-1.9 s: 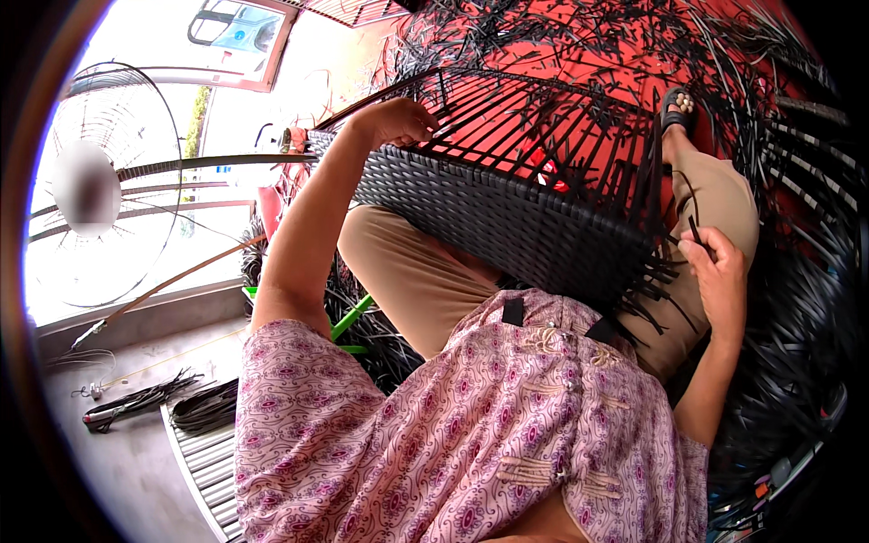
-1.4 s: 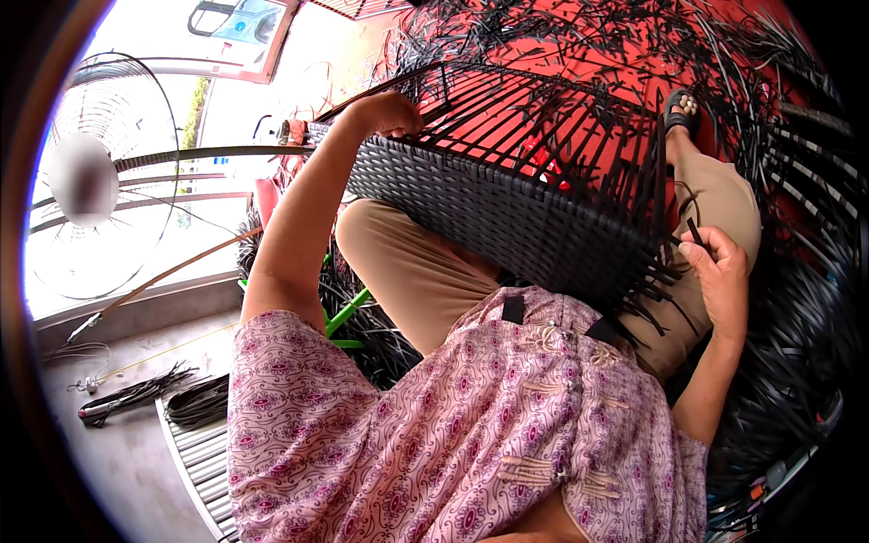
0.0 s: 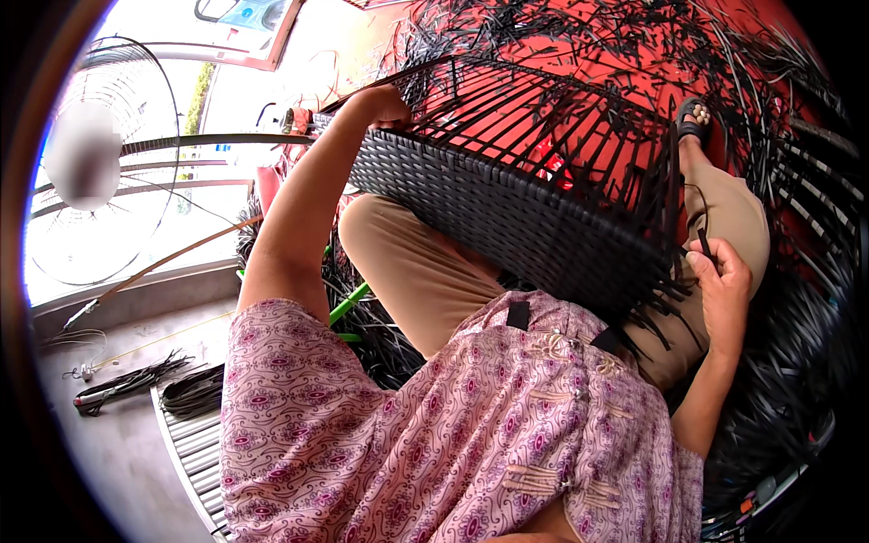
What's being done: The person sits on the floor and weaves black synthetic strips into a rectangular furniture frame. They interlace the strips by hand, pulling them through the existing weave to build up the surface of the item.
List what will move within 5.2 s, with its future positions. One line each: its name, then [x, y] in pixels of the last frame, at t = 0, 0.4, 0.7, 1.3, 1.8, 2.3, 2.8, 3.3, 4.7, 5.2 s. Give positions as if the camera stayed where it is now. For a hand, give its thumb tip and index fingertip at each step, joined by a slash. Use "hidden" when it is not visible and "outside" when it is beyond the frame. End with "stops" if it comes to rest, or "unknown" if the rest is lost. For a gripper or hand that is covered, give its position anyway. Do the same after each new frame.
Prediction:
black synthetic weaving strip: [534, 174] [522, 174] [522, 173] [516, 172] [503, 164] [501, 169] [499, 162] [498, 165] [490, 164] [482, 158]
left hand: [403, 126]/[390, 125] [361, 123]/[360, 122] [372, 123]/[366, 122] [393, 124]/[374, 125] [361, 118]/[351, 126] [352, 127]/[352, 122] [370, 113]/[359, 117] [344, 121]/[348, 119] [335, 117]/[334, 116] [344, 113]/[337, 113]
right hand: [694, 252]/[693, 248] [700, 252]/[698, 254] [691, 251]/[690, 251] [696, 257]/[694, 261] [695, 250]/[693, 254] [689, 248]/[690, 255] [699, 263]/[701, 272] [702, 268]/[706, 276] [703, 269]/[707, 277] [699, 263]/[703, 265]

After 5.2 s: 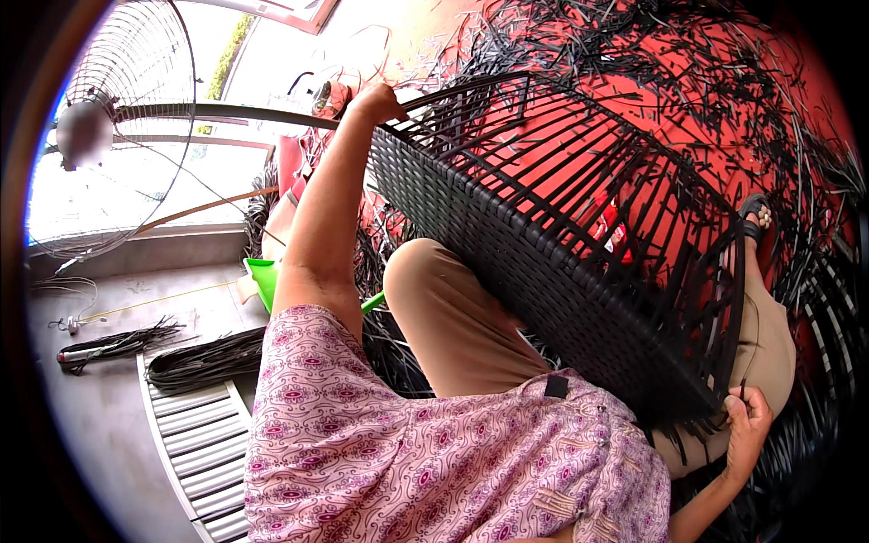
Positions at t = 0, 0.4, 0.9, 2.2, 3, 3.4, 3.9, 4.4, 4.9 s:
black woven furniture frame: [563, 244] [563, 244] [564, 241] [589, 251] [601, 252] [608, 265] [619, 274] [626, 283] [626, 283]
black synthetic weaving strip: [573, 240] [566, 237] [560, 238] [611, 259] [613, 270] [617, 286] [622, 274] [627, 285] [627, 285]
black synthetic weaving strip: hidden hidden hidden [736, 418] [733, 413] [735, 439] [806, 444] [759, 375] [732, 379]
left hand: [404, 116]/[395, 113] [382, 96]/[380, 104] [356, 98]/[356, 100] [595, 286]/[621, 228] [654, 361]/[684, 312] [640, 378]/[673, 327] [651, 379]/[679, 328] [734, 352]/[740, 339] [726, 351]/[726, 342]
right hand: [731, 397]/[733, 398] [735, 399]/[734, 399] [732, 413]/[736, 406] [724, 421]/[725, 410] [721, 420]/[722, 405] [724, 446]/[724, 423] [794, 448]/[790, 421] [750, 386]/[748, 363] [742, 398]/[743, 389]

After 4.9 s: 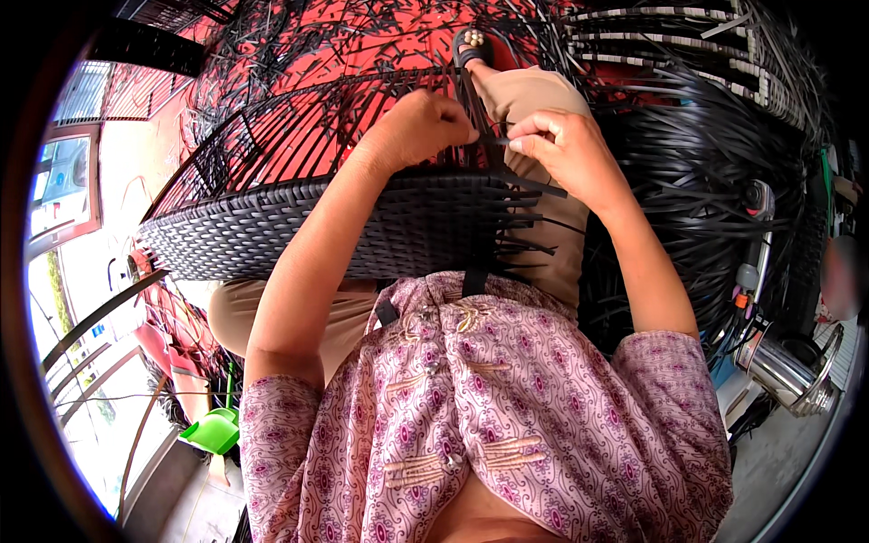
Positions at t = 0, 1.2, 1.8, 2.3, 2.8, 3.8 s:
black synthetic weaving strip: [497, 141] [481, 152] [463, 152] [454, 154] [440, 155] [415, 155]
left hand: [465, 133]/[464, 129] [433, 145]/[434, 143] [394, 142]/[400, 134] [372, 149]/[387, 144] [344, 159]/[350, 154] [321, 152]/[329, 139]
right hand: [518, 138]/[516, 135] [518, 156]/[516, 146] [522, 155]/[517, 147] [511, 157]/[508, 151] [521, 152]/[513, 148] [519, 156]/[513, 145]

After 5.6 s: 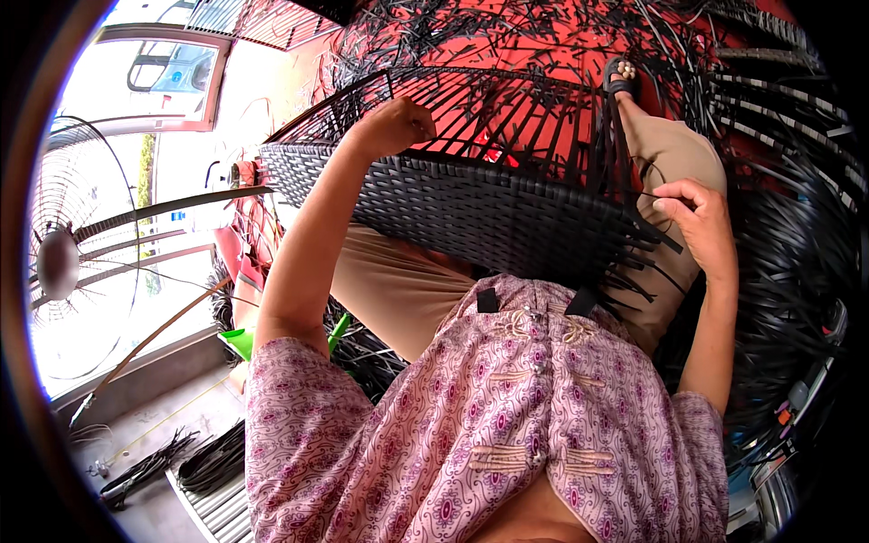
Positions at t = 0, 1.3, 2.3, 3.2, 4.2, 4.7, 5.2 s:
black synthetic weaving strip: [536, 166] [510, 159] [493, 160] [486, 154] [473, 158] [464, 156] [464, 157]
left hand: [425, 136]/[432, 134] [380, 126]/[391, 121] [353, 130]/[369, 125] [357, 141]/[351, 136] [326, 133]/[320, 135] stops
right hand: [663, 204]/[660, 195] [651, 202]/[652, 191] [651, 195]/[650, 198] [658, 197]/[659, 202] [671, 195]/[670, 196] [676, 196]/[678, 202] [668, 195]/[669, 200]

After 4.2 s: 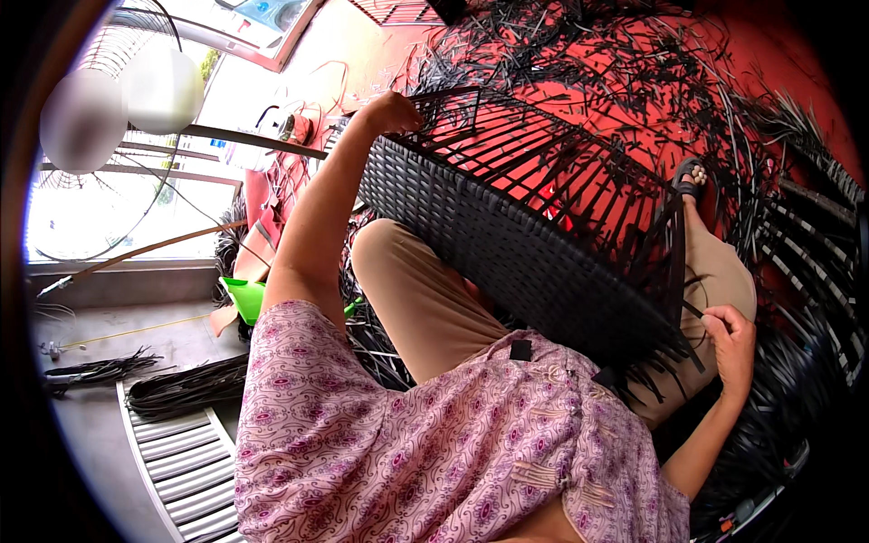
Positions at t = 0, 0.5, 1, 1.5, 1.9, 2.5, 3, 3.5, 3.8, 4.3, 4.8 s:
black synthetic weaving strip: [554, 219] [546, 213] [546, 214] [540, 213] [538, 213] [539, 213] [536, 210] [525, 202] [525, 202] stops
left hand: [411, 129]/[403, 128] [416, 132]/[402, 132] [412, 137]/[403, 131] [396, 120]/[390, 123] [384, 123]/[380, 120] [381, 125]/[378, 121] [393, 128]/[382, 122] [382, 119]/[375, 121] [367, 122]/[364, 119] [382, 125]/[375, 118] [356, 115]/[355, 113]

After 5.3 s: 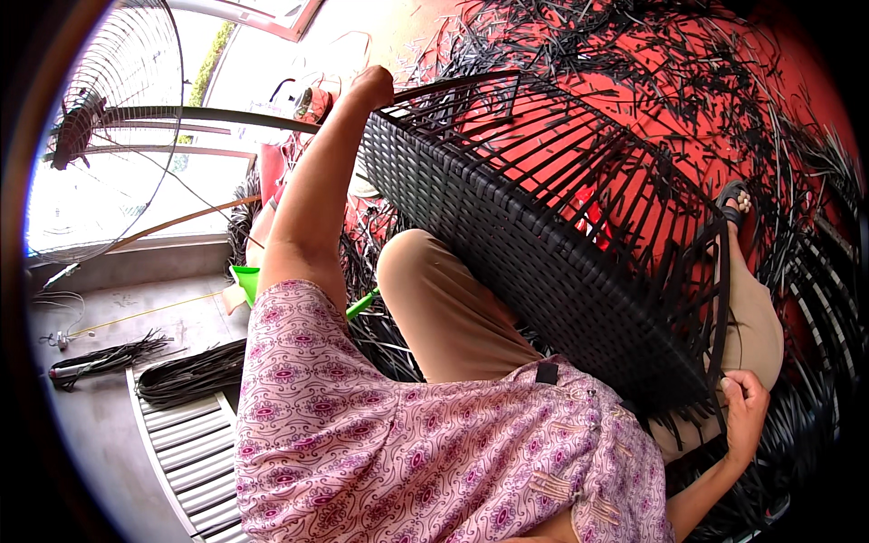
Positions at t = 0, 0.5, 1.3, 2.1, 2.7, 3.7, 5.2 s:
black woven furniture frame: [557, 235] [557, 235] [557, 235] [555, 238] [559, 247] [568, 222] [575, 233]
black synthetic weaving strip: [570, 229] [568, 229] [573, 225] [566, 225] [573, 232] [583, 243] [592, 252]
left hand: [380, 98]/[380, 97] [379, 100]/[377, 99] [395, 86]/[391, 83] [384, 84]/[387, 75] [344, 91]/[343, 87] [564, 248]/[592, 217] [629, 319]/[667, 301]
right hand: [728, 383]/[729, 385] [728, 383]/[728, 384] [725, 384]/[723, 379] [731, 388]/[736, 372] [730, 388]/[733, 374] [598, 282]/[618, 263] [645, 327]/[670, 307]

